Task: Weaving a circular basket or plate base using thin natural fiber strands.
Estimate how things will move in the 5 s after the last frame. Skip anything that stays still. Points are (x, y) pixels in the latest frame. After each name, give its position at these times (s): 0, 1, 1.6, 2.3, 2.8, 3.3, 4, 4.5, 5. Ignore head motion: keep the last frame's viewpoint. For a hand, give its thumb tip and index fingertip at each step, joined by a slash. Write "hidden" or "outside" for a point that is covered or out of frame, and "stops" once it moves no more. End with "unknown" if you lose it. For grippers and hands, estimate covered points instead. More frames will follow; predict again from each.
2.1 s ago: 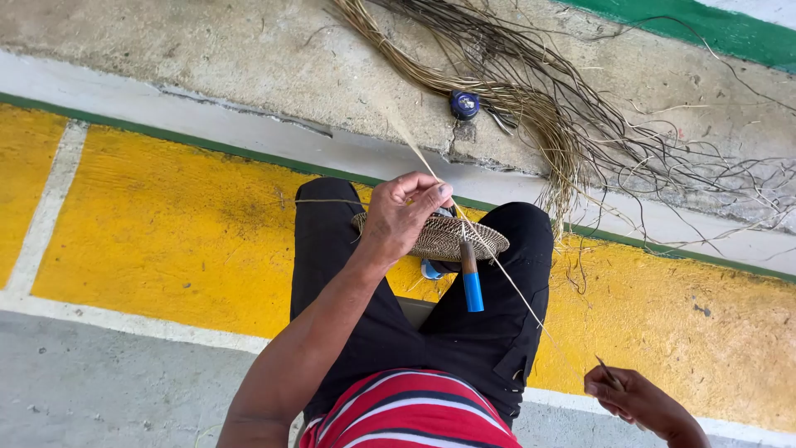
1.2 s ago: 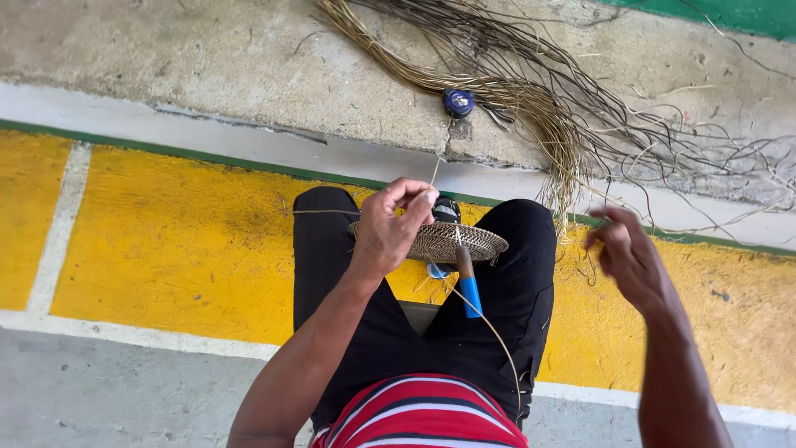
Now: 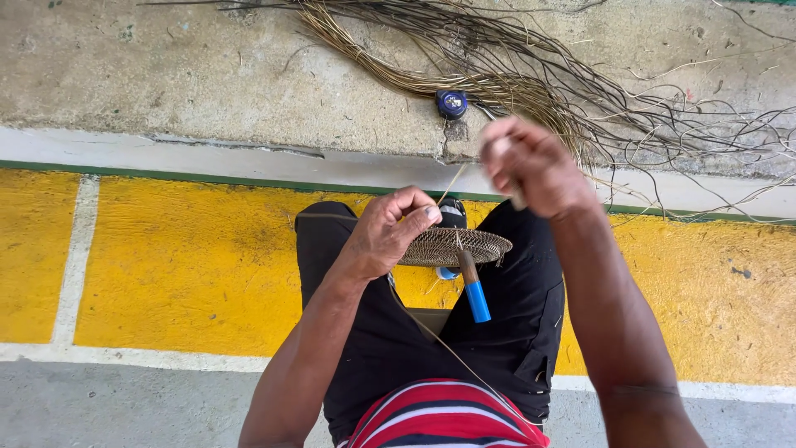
round woven basket base: (434, 246) (430, 247) (431, 247) (426, 240) (425, 255) (426, 263) (431, 273) (431, 270) (428, 262)
blue-handled awl: (473, 286) (470, 288) (470, 288) (462, 285) (462, 296) (465, 304) (489, 357) (472, 390) (496, 377)
small wooden-handled knife: (516, 194) (465, 190) (497, 210) (415, 115) (418, 124) stops
thin pale weaving strand: (448, 190) (444, 204) (439, 213) (427, 321) (480, 359) (449, 259) (458, 264) (464, 269) (512, 205)
left hand: (437, 213)/(433, 224) (434, 223)/(424, 224) (432, 222)/(427, 223) (418, 211)/(413, 216) (421, 225)/(421, 220) (445, 250)/(439, 240) (458, 246)/(463, 241) (456, 240)/(457, 235) (456, 239)/(459, 228)
right hand: (499, 147)/(493, 144) (466, 186)/(455, 172) (492, 201)/(475, 195) (419, 110)/(416, 114) (502, 203)/(492, 212) (607, 225)/(591, 239) (484, 315)/(482, 312) (476, 399)/(470, 390) (478, 263)/(483, 264)

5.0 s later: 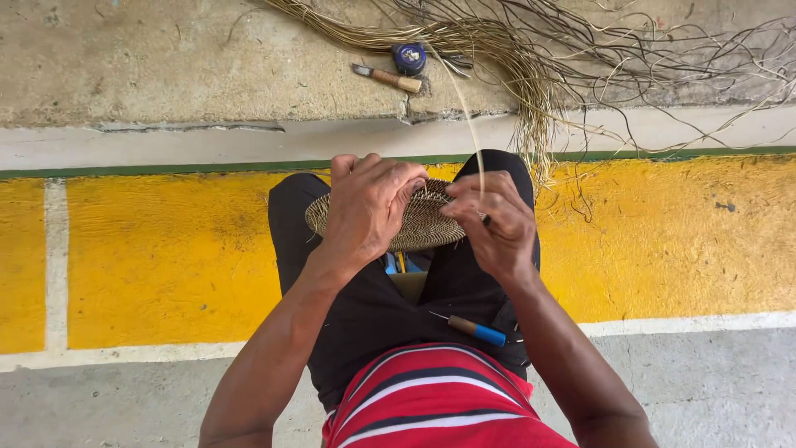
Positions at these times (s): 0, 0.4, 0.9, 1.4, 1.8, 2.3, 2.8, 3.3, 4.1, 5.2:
round woven basket base: (396, 215) (395, 211) (394, 208) (398, 213) (396, 184) (379, 176) (368, 188) (383, 204) (406, 222) (406, 208)
blue-handled awl: (475, 330) (475, 330) (475, 330) (472, 335) (534, 151) (413, 60) (451, 99) (478, 311) (485, 321) (485, 321)
thin pale weaving strand: (476, 143) (516, 110) (525, 97) (498, 120) (535, 56) (507, 68) (515, 52) (493, 112) (559, 127) (566, 115)
left hand: (421, 187)/(423, 175) (419, 184)/(410, 172) (417, 185)/(412, 175) (413, 186)/(409, 181) (400, 180)/(394, 171) (408, 185)/(403, 165) (395, 187)/(393, 168) (407, 183)/(401, 176) (404, 227)/(401, 212) (429, 212)/(426, 197)
right hand: (449, 210)/(452, 210) (440, 201)/(439, 197) (432, 192)/(431, 189) (477, 355)/(468, 324) (513, 154)/(517, 132) (414, 77)/(417, 63) (452, 117)/(455, 101) (495, 326)/(494, 308) (446, 227)/(435, 214) (456, 194)/(445, 162)

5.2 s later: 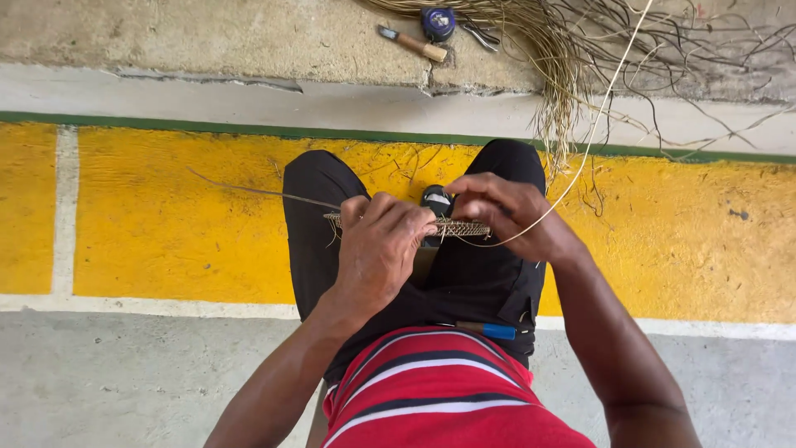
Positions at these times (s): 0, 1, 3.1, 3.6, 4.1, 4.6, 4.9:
thin pale weaving strand: (587, 149) (479, 123) (431, 202) (403, 167) (478, 198) (635, 88) (628, 87)
left hand: (434, 232)/(432, 217) (434, 212)/(438, 201) (432, 199)/(428, 189) (441, 200)/(428, 194) (434, 181)/(428, 191) (436, 201)/(434, 178) (437, 205)/(433, 179)
right hand: (464, 215)/(456, 180) (580, 21)/(527, 24) outside (455, 199)/(455, 204) (708, 281)/(683, 291) (461, 211)/(469, 212) (464, 210)/(475, 211)

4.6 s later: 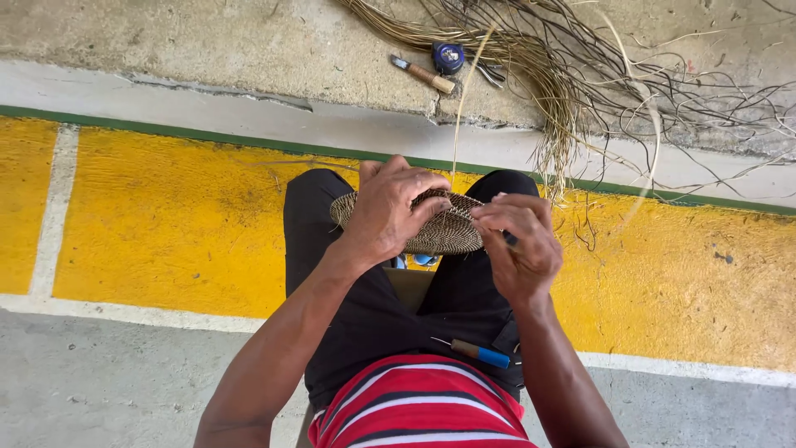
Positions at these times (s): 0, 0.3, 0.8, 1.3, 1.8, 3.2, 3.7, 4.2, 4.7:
thin pale weaving strand: (649, 112) (642, 110) (634, 152) (646, 168) (651, 169) (513, 298) (466, 287) (463, 267) (458, 234)
left hand: (449, 208)/(448, 186) (450, 212)/(447, 187) (450, 213)/(449, 185) (448, 214)/(449, 186) (448, 215)/(449, 186) (419, 233)/(450, 215) (419, 233)/(445, 214) (422, 225)/(442, 208) (429, 224)/(429, 213)
right hand: (475, 219)/(483, 219) (477, 218)/(489, 219) (464, 210)/(471, 206) (458, 212)/(465, 204) (459, 216)/(463, 209) (449, 145)/(443, 153) (436, 154)/(431, 161) (459, 179)/(446, 176) (438, 181)/(435, 177)

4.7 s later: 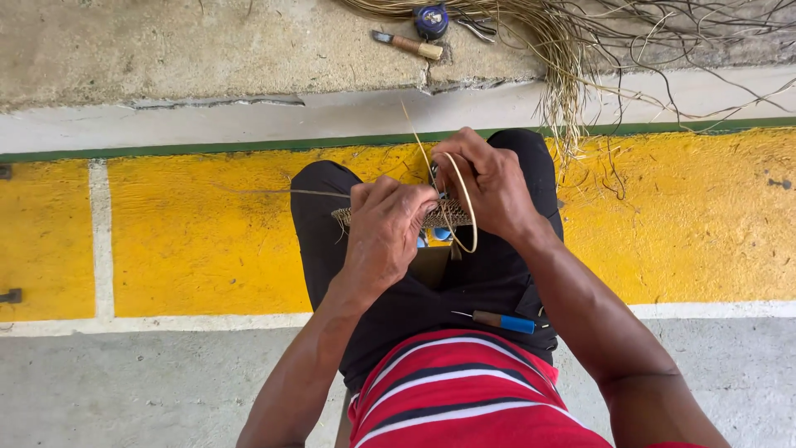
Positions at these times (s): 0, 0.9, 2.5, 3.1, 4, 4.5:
thin pale weaving strand: (470, 212) (458, 249) (467, 55) (429, 194) (444, 144) (449, 148)
left hand: (437, 207)/(435, 196) (432, 210)/(447, 192) (430, 193)/(438, 181) (429, 181)/(431, 184) (430, 193)/(430, 189) (422, 200)/(419, 182)
right hand: (440, 161)/(438, 157) (433, 148)/(424, 141) outside (489, 217)/(469, 220) (506, 212)/(504, 205) (443, 205)/(451, 199)

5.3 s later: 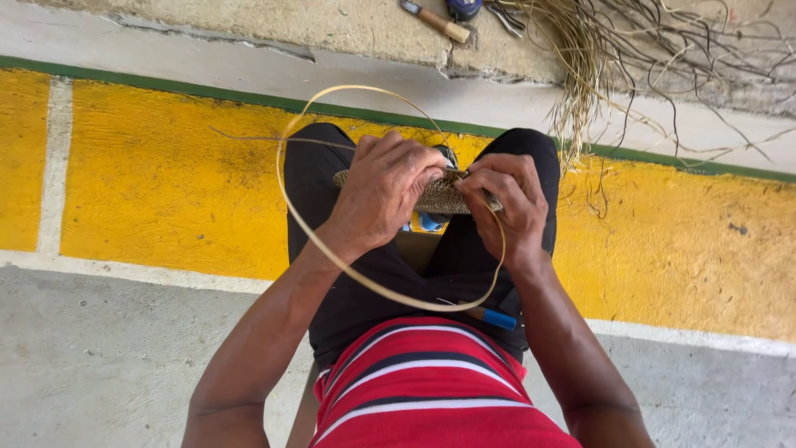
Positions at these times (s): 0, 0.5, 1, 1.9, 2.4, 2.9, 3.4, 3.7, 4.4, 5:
round woven basket base: (419, 190) (423, 192) (426, 190) (434, 202) (435, 201) (432, 204) (437, 202) (436, 199) (436, 205) (435, 209)
blue-handled awl: (488, 315) (488, 315) (488, 315) (490, 254) (480, 243) (475, 252) (478, 246) (478, 253) (480, 260) (472, 250)
thin pale weaving strand: (305, 230) (351, 136) (373, 71) (411, 105) (386, 223) (388, 222) (388, 228) (386, 231) (388, 237) (398, 233)
left hand: (441, 179)/(442, 165) (442, 179)/(440, 170) (444, 174)/(444, 167) (458, 194)/(449, 177) (456, 201)/(449, 185) (455, 209)/(452, 190) (455, 208)/(445, 187) (453, 209)/(443, 193) (451, 212)/(439, 197) (449, 214)/(437, 198)
right hand: (459, 182)/(471, 177) (455, 187)/(468, 182) (457, 185)/(471, 180) (475, 266)/(492, 215) (471, 251)/(472, 214) (468, 248)/(468, 216) (467, 253)/(466, 211) (470, 250)/(463, 215) (474, 248)/(462, 220) (463, 255)/(462, 214)

